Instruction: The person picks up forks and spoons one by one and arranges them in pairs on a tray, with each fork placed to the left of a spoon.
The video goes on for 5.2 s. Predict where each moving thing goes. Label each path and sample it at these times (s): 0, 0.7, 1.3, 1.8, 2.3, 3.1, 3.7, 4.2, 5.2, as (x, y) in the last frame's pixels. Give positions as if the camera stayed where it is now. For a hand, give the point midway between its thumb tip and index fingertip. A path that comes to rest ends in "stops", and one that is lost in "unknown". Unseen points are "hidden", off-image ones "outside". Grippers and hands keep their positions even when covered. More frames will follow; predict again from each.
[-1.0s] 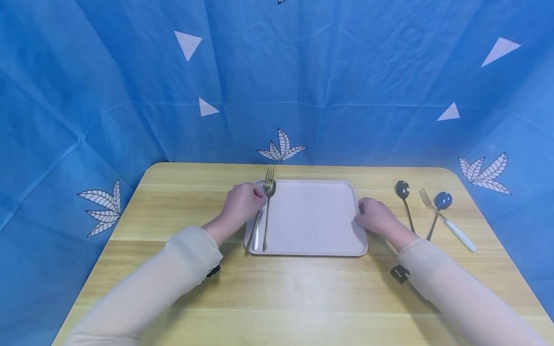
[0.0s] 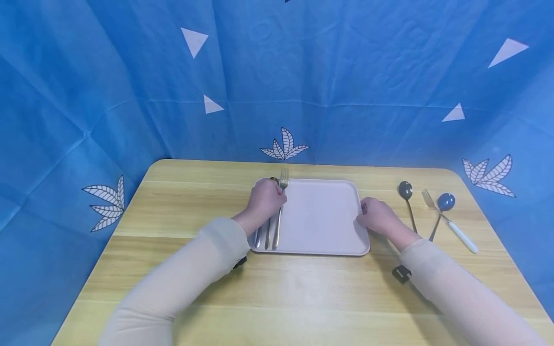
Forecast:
gold fork: (280, 209) (289, 209) (294, 214) stops
left hand: (274, 199) (284, 202) (290, 205) stops

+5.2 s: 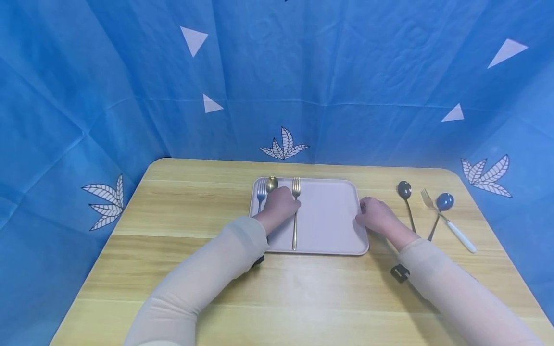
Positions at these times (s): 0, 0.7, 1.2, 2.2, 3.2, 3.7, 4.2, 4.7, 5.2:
left hand: (289, 205) (284, 201) (276, 200) (249, 198) (245, 206) (246, 207) stops

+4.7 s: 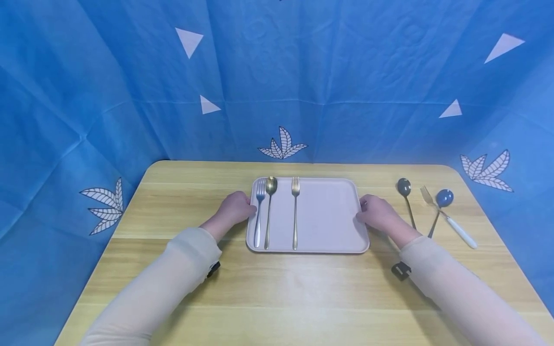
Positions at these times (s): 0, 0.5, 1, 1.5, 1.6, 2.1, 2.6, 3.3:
right hand: (358, 212) (358, 211) (359, 211) (363, 209) (366, 208) (372, 206) (387, 202) (400, 203)

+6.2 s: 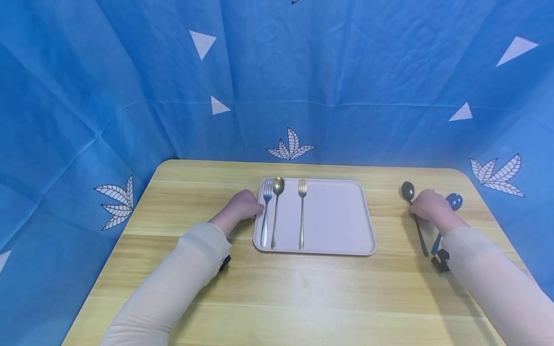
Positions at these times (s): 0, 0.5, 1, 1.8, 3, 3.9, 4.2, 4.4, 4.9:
black spoon: hidden (413, 216) (410, 214) (400, 211) (376, 206) (358, 203) (353, 203) (350, 203) (340, 203)

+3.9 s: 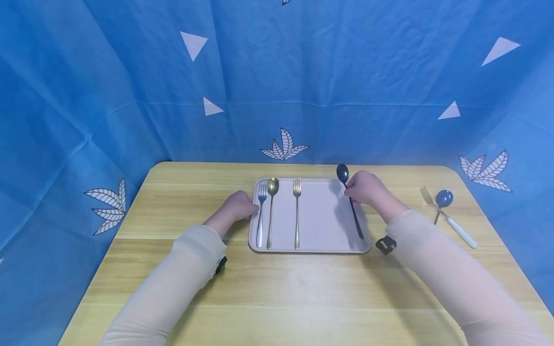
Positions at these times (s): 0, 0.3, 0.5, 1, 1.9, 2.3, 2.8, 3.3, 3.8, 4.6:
black spoon: (351, 202) (347, 202) (344, 201) (334, 202) (320, 206) (315, 208) (312, 208) (311, 210) stops
right hand: (346, 195) (341, 194) (338, 195) (328, 195) (316, 200) (310, 201) (308, 200) stops

